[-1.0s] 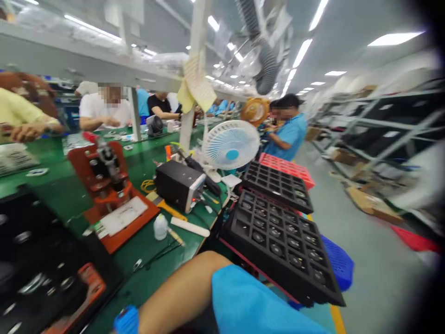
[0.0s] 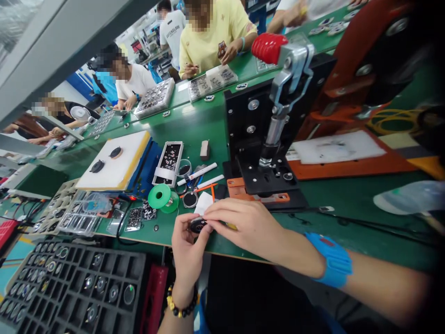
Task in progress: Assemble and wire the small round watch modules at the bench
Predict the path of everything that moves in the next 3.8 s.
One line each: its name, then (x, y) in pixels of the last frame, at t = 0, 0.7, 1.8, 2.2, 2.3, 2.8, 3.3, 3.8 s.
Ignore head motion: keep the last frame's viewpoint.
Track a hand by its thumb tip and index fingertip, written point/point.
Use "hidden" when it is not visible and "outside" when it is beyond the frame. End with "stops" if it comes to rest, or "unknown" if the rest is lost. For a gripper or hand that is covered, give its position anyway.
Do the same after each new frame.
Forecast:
round black watch module: (198, 225) (199, 226) (199, 226) (196, 221) (195, 220) (190, 227) stops
left hand: (208, 223)/(197, 217) (209, 223)/(199, 219) (208, 224)/(200, 218) (204, 222)/(196, 214) (202, 224)/(195, 215) (199, 227)/(191, 225) (200, 227)/(191, 225) (205, 227)/(196, 226)
right hand: (210, 220)/(205, 221) (212, 219)/(211, 221) (210, 222)/(209, 221) (215, 217)/(211, 221) (215, 216)/(208, 218) (211, 212)/(202, 215) (208, 223)/(202, 225) (212, 203)/(217, 223)

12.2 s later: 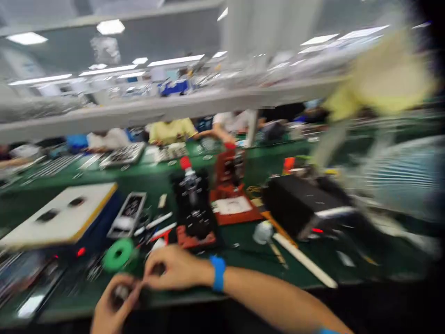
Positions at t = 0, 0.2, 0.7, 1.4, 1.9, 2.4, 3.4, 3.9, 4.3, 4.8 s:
round black watch module: hidden (124, 283) (136, 271) (141, 271) stops
right hand: (145, 287)/(151, 284) (147, 257)/(149, 262) (148, 258)/(149, 262) (152, 265)/(153, 268) (153, 264)/(154, 267) (155, 262)/(155, 265) (152, 261)/(153, 268) (151, 262)/(153, 270) (151, 262)/(154, 270) (153, 255)/(154, 258)

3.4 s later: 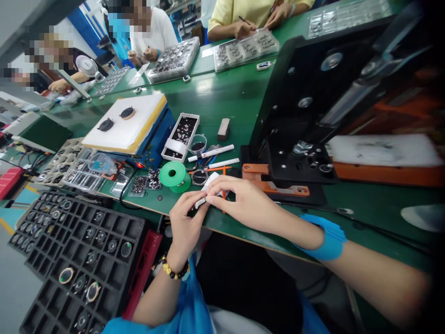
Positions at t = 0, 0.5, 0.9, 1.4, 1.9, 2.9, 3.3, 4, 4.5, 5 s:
right hand: (209, 196)/(211, 204) (208, 197)/(211, 206) (209, 198)/(212, 206) (211, 192)/(212, 195) (213, 196)/(207, 193) (212, 200)/(205, 197) (212, 199)/(208, 198) (214, 197)/(208, 197) (216, 193)/(210, 192) (211, 200)/(207, 196)

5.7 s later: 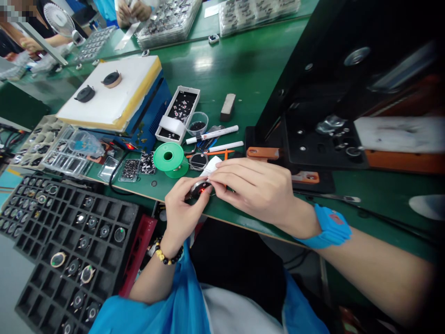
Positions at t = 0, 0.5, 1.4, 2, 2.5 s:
right hand: (214, 180)/(214, 179) (211, 185)/(207, 180) (213, 185)/(211, 184) (212, 185)/(205, 181) (212, 187)/(205, 185)

